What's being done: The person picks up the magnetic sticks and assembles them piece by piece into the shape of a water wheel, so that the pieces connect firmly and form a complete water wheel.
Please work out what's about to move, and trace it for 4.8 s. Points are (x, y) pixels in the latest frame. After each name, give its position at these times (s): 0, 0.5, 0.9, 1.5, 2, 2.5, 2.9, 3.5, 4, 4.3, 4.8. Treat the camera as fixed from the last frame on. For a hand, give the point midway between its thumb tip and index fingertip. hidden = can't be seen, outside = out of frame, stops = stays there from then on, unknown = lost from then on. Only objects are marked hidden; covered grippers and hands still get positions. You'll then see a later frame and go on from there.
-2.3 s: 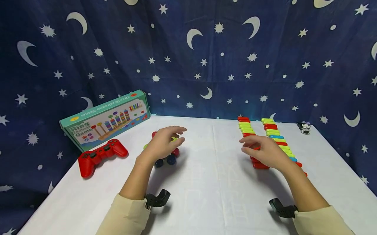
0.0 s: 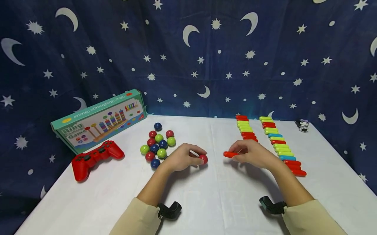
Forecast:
red magnetic stick: (230, 155) (219, 156) (217, 156) (211, 150) (209, 149) stops
red magnetic stick: (258, 162) (258, 162) (258, 162) (258, 162) (258, 162) (257, 160) (255, 167) (222, 157) (216, 155) stops
right hand: (233, 158) (221, 158) (218, 157) (214, 150) (239, 149) (259, 163) (255, 171) (219, 160) (216, 157) (228, 152) (257, 157)

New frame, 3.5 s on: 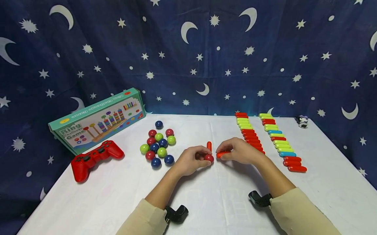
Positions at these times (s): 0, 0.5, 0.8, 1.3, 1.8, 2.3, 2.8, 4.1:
red magnetic stick: (209, 147) (208, 146) (207, 146) (207, 146) (207, 147) (207, 146) (204, 146) (204, 158)
red magnetic stick: (223, 155) (217, 153) (217, 152) (217, 152) (217, 152) (217, 152) (215, 150) (208, 148)
red magnetic stick: (262, 153) (262, 153) (259, 153) (255, 152) (246, 156) (221, 159) (221, 156) (218, 151)
red magnetic stick: (259, 149) (259, 149) (259, 149) (259, 149) (259, 149) (259, 149) (259, 149) (248, 153)
right hand: (220, 158) (217, 155) (228, 150) (258, 155) (246, 161) (222, 164) (220, 161) (249, 158)

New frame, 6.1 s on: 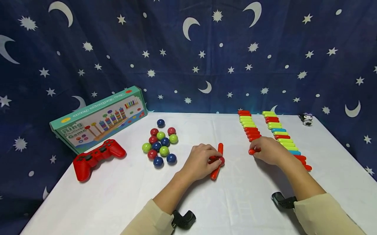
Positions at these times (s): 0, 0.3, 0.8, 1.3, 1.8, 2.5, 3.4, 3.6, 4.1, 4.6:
red magnetic stick: (216, 172) (216, 173) (217, 174) (214, 172) (214, 174) (216, 173) (216, 173) (216, 173) (217, 172) (223, 170)
red magnetic stick: (213, 158) (213, 159) hidden hidden hidden hidden (210, 152) (209, 153) (208, 153) (206, 154)
red magnetic stick: (220, 149) (221, 149) (219, 149) (220, 151) (221, 150) (220, 150) (221, 149) (219, 150) (218, 146) (213, 146)
red magnetic stick: (253, 151) (238, 155) (229, 155) (225, 170) (225, 171) (227, 170) (226, 172) (227, 171) (228, 170) (231, 165)
red magnetic stick: (257, 140) (257, 140) (257, 140) (253, 139) (255, 140) (236, 158) (230, 160) (228, 158) (226, 153) (226, 151)
blue magnetic ball: (171, 159) (171, 159) (171, 159) (171, 159) (171, 159) (171, 159) (171, 159) (171, 159) (171, 159) (181, 155)
left hand: (223, 160) (223, 160) (223, 160) (221, 158) (222, 159) (223, 159) (218, 151) (205, 139) (180, 151) (185, 156)
right hand: (253, 156) (236, 159) (229, 158) (253, 143) (259, 146) (237, 162) (229, 164) (227, 161) (218, 162) (217, 158)

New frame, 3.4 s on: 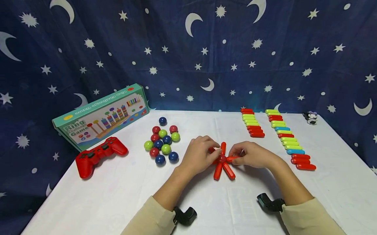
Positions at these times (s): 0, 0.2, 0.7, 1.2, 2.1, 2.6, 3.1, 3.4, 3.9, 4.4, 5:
red magnetic ball: (223, 159) (221, 159) (220, 158) (220, 155) (221, 153) stops
red magnetic stick: (218, 172) (218, 172) (219, 171) (225, 169) (230, 166) (232, 164) hidden hidden hidden hidden hidden
red magnetic stick: hidden (209, 163) (209, 164) (213, 165) (219, 165) (220, 164) (228, 165) (228, 164) (228, 165) (232, 161) (232, 161)
red magnetic stick: (212, 151) (211, 152) (210, 152) (208, 153) (210, 155) (211, 155) (214, 159) (214, 159) (214, 160) (218, 158) (218, 159)
red magnetic stick: (223, 148) (222, 148) (220, 144) (215, 145) (212, 145) (213, 145) (210, 150) stops
red magnetic stick: (229, 171) (229, 170) (230, 169) (233, 164) hidden hidden hidden hidden hidden hidden hidden
red magnetic stick: (233, 159) (230, 157) (229, 153) (228, 150) hidden hidden (221, 140) stops
blue magnetic ball: (173, 157) (173, 157) (173, 157) (183, 153) (197, 156) (199, 156) (205, 167) (205, 168) (205, 168) (212, 169) (212, 169)
blue magnetic ball: (160, 160) (160, 160) hidden hidden hidden (176, 153) (187, 148) (194, 149) (199, 148) (200, 151) (200, 151)
left hand: (221, 150) (207, 137) (182, 149) (187, 154) (192, 148) (181, 154) (193, 150) (199, 148) (202, 145) (177, 134) (174, 149)
right hand: (232, 163) (230, 160) (220, 160) (220, 157) (220, 155) (221, 151) stops

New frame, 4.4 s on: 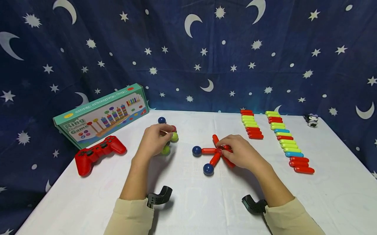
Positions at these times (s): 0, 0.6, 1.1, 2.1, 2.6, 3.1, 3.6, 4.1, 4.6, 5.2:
red magnetic stick: hidden hidden hidden hidden hidden (219, 139) (218, 140) (218, 139) (211, 142) (212, 142)
red magnetic stick: (209, 151) (209, 151) (207, 154) (211, 159) (211, 159) (219, 161) (220, 161) (221, 162) (229, 162) (228, 161)
red magnetic stick: hidden hidden hidden (217, 139) (217, 140) (210, 143) (210, 144) (210, 144) (207, 149) (205, 148)
red magnetic stick: (216, 140) (216, 141) (211, 142) (207, 147) (207, 147) (207, 153) (207, 154) (208, 154) (212, 159) (212, 161)
blue magnetic ball: (209, 170) (209, 169) (213, 173) (227, 174) (227, 174) (239, 169) (241, 168) hidden hidden (245, 152)
blue magnetic ball: (197, 151) (197, 151) (196, 158) (204, 168) (204, 168) (220, 174) (222, 174) (225, 175) (238, 170) (235, 172)
green magnetic ball: (166, 150) (168, 150) (193, 146) (196, 142) (197, 143) (195, 154) (195, 157) (196, 157) (206, 168) (206, 168)
green magnetic ball: (174, 137) (174, 137) (174, 137) (174, 137) (175, 136) (176, 136) (194, 141) (195, 143) stops
left hand: (175, 134) (172, 149) (195, 144) (197, 140) (179, 132) (178, 135) (195, 140) (198, 142) stops
right hand: (221, 151) (220, 151) (218, 150) (217, 151) (218, 150) (218, 151) (218, 153) (217, 152) (215, 150) (206, 150)

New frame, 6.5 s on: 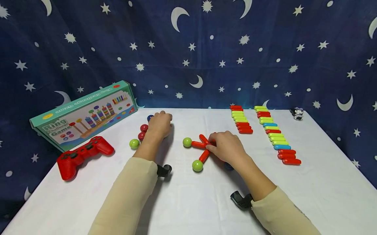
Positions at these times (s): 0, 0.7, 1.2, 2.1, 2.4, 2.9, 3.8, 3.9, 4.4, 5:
red magnetic stick: (203, 139) (199, 144) (196, 143) (198, 143) (198, 143) (199, 150) (199, 153) (199, 154) (200, 152) (202, 151)
red magnetic stick: hidden (204, 137) (204, 137) (204, 137) (204, 137) (199, 142) (195, 144) (195, 144) (198, 139) (201, 141)
red magnetic stick: (199, 145) (201, 152) (198, 153) (201, 153) (201, 152) (207, 156) (210, 158) stops
red magnetic stick: (204, 156) (213, 157) (214, 160) (214, 157) (214, 158) (221, 156) hidden hidden hidden (222, 151)
blue magnetic ball: hidden hidden (228, 137) hidden hidden (215, 129) (208, 126) (208, 127) (211, 126) (211, 128)
blue magnetic ball: (229, 166) (234, 157) (237, 151) hidden hidden hidden (225, 133) stops
green magnetic ball: (197, 166) (216, 170) (216, 170) (217, 170) (217, 170) (232, 163) hidden hidden hidden (234, 157)
green magnetic ball: (187, 142) (189, 157) (189, 157) (190, 157) (190, 157) (204, 168) (211, 169) stops
red magnetic ball: (174, 128) (187, 136) (188, 140) (188, 141) (188, 141) (187, 153) (190, 158) stops
blue magnetic ball: (157, 137) (157, 137) (157, 137) hidden hidden (177, 140) (186, 138) (187, 137) (191, 135) (192, 133)
left hand: (170, 121) (190, 136) (191, 140) (179, 130) (164, 133) (180, 137) (188, 135) (189, 134) (192, 133) (199, 131)
right hand: (210, 147) (209, 147) (197, 145) (207, 143) (208, 146) (210, 149) (197, 145) (197, 144) (199, 140) (227, 131)

